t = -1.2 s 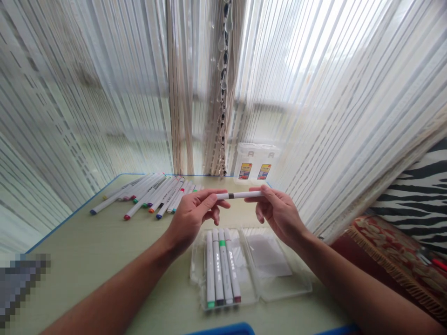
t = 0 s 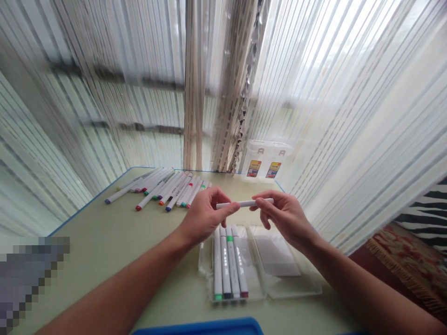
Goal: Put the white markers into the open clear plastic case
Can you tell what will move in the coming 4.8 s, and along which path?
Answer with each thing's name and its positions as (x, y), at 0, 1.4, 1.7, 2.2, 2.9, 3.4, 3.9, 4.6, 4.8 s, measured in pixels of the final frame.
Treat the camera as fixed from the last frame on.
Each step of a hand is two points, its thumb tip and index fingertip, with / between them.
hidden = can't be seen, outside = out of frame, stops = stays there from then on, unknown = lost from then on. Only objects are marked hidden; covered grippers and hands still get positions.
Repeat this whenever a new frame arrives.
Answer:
white marker with black band: (244, 204) (239, 201) (245, 196) (245, 204) (248, 206) (233, 206) (225, 201) (238, 219) (248, 237)
left hand: (243, 207)/(231, 208) (237, 195)/(234, 203) (232, 191)/(233, 196) (245, 206)/(243, 196) (251, 210)/(250, 206) (232, 188)/(229, 193) (226, 192)/(223, 194) (236, 198)/(232, 193) (246, 205)/(242, 199)
right hand: (257, 200)/(253, 202) (262, 194)/(251, 195) (266, 188)/(257, 193) (245, 215)/(243, 211) (244, 222)/(245, 219) (250, 239)/(237, 214) (252, 218)/(244, 212) (252, 213)/(241, 210) (242, 224)/(237, 207)

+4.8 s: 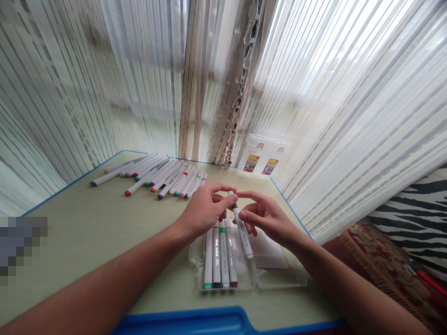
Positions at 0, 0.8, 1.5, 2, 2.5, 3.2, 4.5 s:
white marker with black band: (242, 228) (239, 253) (239, 256) (239, 257) (240, 260) (240, 261) (236, 260)
left hand: (243, 197)/(238, 191) (243, 216)/(241, 205) (239, 217)/(241, 210) (238, 221)/(240, 216) (239, 227)/(239, 217) (237, 227)/(239, 217) (202, 216)/(209, 216)
right hand: (238, 215)/(232, 199) (233, 233)/(231, 209) (232, 229)/(232, 218) (234, 241)/(232, 221) (237, 250)/(233, 221) (239, 255)/(232, 221) (207, 226)/(200, 220)

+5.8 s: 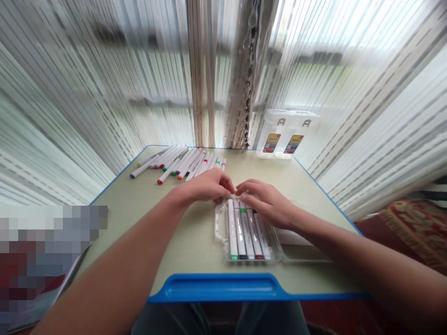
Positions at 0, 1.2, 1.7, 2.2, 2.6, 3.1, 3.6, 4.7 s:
white marker with purple band: (223, 166) (223, 166) (223, 166) (223, 166) (223, 166) (232, 170) (250, 166) (262, 162)
left hand: (231, 198)/(233, 198) (229, 201)/(233, 199) (235, 199)/(233, 201) (237, 198)/(232, 200) (216, 160)/(214, 163) (227, 177)/(221, 180) (241, 170)/(239, 170) (258, 158)/(263, 163)
right hand: (243, 197)/(236, 199) (247, 192)/(244, 201) (249, 191)/(251, 202) (250, 190)/(252, 200) (267, 170)/(264, 176) (263, 175)/(259, 179) (254, 170)/(257, 181) (271, 166)/(261, 178)

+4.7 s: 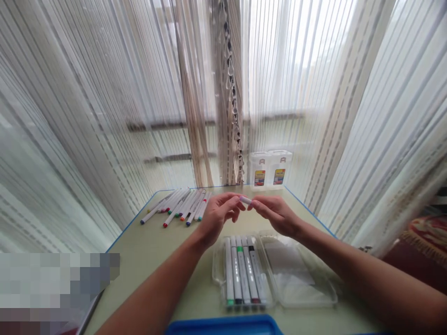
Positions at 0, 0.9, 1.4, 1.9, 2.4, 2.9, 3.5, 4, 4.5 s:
white marker with purple band: (245, 200) (256, 213) (253, 214) (250, 212) (255, 222) (253, 218) (252, 219) (254, 216) (247, 209)
left hand: (240, 198)/(246, 201) (251, 220)/(258, 210) (253, 216)/(256, 214) (250, 217)/(255, 208) (250, 222)/(258, 218) (252, 225)/(253, 218) (248, 216)/(252, 220) (252, 224)/(257, 214) (244, 208)/(246, 208)
right hand: (252, 203)/(249, 213) (258, 214)/(262, 232) (254, 213)/(262, 229) (255, 211)/(260, 227) (256, 214)/(264, 232) (252, 214)/(266, 227) (251, 215)/(266, 228) (254, 211)/(262, 228) (248, 211)/(265, 222)

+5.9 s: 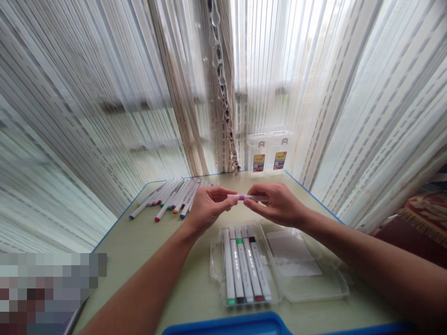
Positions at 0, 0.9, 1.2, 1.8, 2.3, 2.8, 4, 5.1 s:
white marker with purple band: (248, 197) (244, 199) (244, 200) (243, 199) (244, 196) (237, 193) (232, 190) (244, 184)
left hand: (242, 201)/(239, 196) (242, 199)/(240, 201) (245, 205)/(242, 203) (245, 203)/(247, 203) (238, 195)/(240, 197) (230, 189)/(231, 192) (224, 182)/(225, 189) (230, 188)/(236, 183)
right hand: (246, 202)/(251, 204) (243, 203)/(246, 201) (243, 202)/(246, 203) (243, 200)/(248, 206) (245, 198)/(245, 199) (249, 196)/(242, 194) (250, 187)/(242, 189) (261, 174)/(257, 176)

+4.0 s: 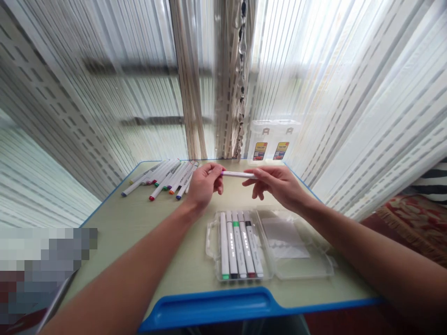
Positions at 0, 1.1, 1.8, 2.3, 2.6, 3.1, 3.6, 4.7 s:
white marker with purple band: (233, 174) (246, 168) (243, 177) (238, 176) (238, 170) (240, 168) (245, 167) (242, 171)
left hand: (225, 165)/(225, 172) (232, 171)/(237, 167) (243, 180)/(240, 179) (241, 178)/(238, 177) (231, 166)/(230, 169) (227, 165)/(232, 167) (229, 169)/(236, 163) (238, 176)/(234, 172)
right hand: (253, 172)/(243, 174) (265, 160)/(259, 163) (249, 179)/(250, 176) (254, 171)/(251, 173) (262, 163)/(253, 165) (260, 163)/(254, 167) (264, 160)/(258, 163) (262, 161)/(256, 166)

